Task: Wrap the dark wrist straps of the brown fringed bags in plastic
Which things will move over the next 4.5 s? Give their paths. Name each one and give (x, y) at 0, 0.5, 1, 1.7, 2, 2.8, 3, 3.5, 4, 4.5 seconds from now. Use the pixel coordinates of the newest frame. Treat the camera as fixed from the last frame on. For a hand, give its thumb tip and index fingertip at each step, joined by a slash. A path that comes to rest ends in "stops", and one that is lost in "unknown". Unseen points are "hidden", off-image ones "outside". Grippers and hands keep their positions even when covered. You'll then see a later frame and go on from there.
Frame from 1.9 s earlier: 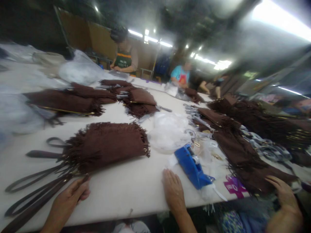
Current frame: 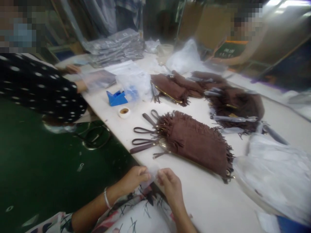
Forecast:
small clear plastic sleeve: (151, 176) (149, 178) (144, 179) (144, 166) (145, 162) (147, 163) stops
left hand: (152, 175)/(150, 180) (153, 175)/(149, 177) (149, 172)/(146, 178) (143, 165)/(142, 166) (142, 161)/(142, 163) (150, 161)/(148, 161) (150, 160)/(148, 160) (150, 161)/(148, 160) (152, 162)/(150, 161) (153, 161)/(151, 161)
right hand: (161, 171)/(159, 177) (157, 171)/(157, 178) (152, 174)/(151, 174) (161, 152)/(162, 156) (161, 150)/(161, 155) (164, 151)/(162, 157) (163, 151)/(163, 157) stops

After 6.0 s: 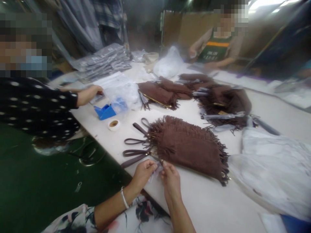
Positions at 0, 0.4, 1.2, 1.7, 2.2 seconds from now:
small clear plastic sleeve: (156, 171) (159, 169) (160, 171) stops
right hand: (164, 163)/(164, 165) (167, 166)/(163, 163) (167, 165)/(166, 162) (169, 167)/(170, 166) (165, 166)/(164, 167)

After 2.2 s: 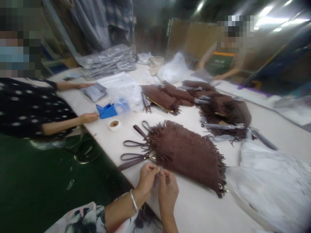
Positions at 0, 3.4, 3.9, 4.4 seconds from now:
right hand: (163, 173)/(162, 173) outside unknown

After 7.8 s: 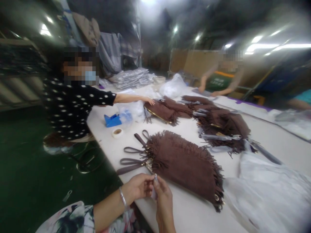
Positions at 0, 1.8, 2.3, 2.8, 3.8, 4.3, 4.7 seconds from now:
long clear plastic sleeve: hidden hidden (276, 225) (247, 222) (179, 218) (121, 204) (108, 210)
dark brown wrist strap: (129, 168) hidden hidden (141, 169) (128, 180) stops
right hand: (156, 181)/(156, 177) (253, 216)/(249, 214) outside/(270, 222) (254, 226)/(257, 224) (194, 220)/(193, 216) (143, 191)/(146, 188) (132, 193)/(134, 190)

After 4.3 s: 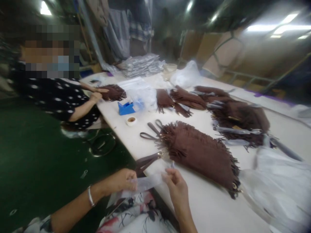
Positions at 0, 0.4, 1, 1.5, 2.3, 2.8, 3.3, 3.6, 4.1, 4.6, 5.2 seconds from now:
long clear plastic sleeve: (145, 184) (132, 188) (135, 179) (122, 179) (120, 173) (123, 173) (130, 175) (135, 174) (141, 164) (157, 163) (162, 161)
dark brown wrist strap: (145, 164) (145, 164) (145, 164) (145, 163) (147, 161) (147, 163) (148, 165) (148, 164) (149, 162) (157, 164) (160, 162)
left hand: (139, 190)/(136, 186) (120, 190)/(115, 198) (134, 179)/(132, 179) (121, 175)/(119, 179) (117, 170)/(116, 176) (121, 171)/(120, 175) (130, 170)/(133, 174) (138, 171)/(140, 173) (140, 165)/(139, 169) (160, 157)/(160, 164) (165, 163)/(166, 161)
right hand: (165, 174)/(166, 172) (153, 176)/(154, 173) (144, 169)/(144, 170) (140, 164)/(138, 168) (140, 164)/(139, 167) (141, 166)/(142, 171) (142, 168)/(143, 175) (140, 170)/(141, 174) (164, 155)/(163, 156) (166, 156)/(162, 158) (168, 160)/(165, 159)

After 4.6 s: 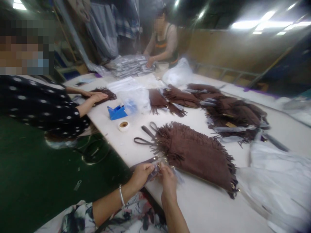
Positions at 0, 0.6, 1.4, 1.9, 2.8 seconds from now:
long clear plastic sleeve: (154, 172) (159, 169) (156, 164) (162, 165) (149, 183)
dark brown wrist strap: (153, 172) (157, 169) (154, 162) (159, 163) (148, 184)
left hand: (156, 166)/(156, 173) (161, 172)/(163, 169) (158, 164)/(158, 167) (167, 162)/(165, 166) (161, 168)/(159, 171)
right hand: (162, 164)/(159, 165) (164, 168)/(162, 166) (171, 163)/(167, 155) (173, 166)/(165, 158) (160, 172)/(160, 175)

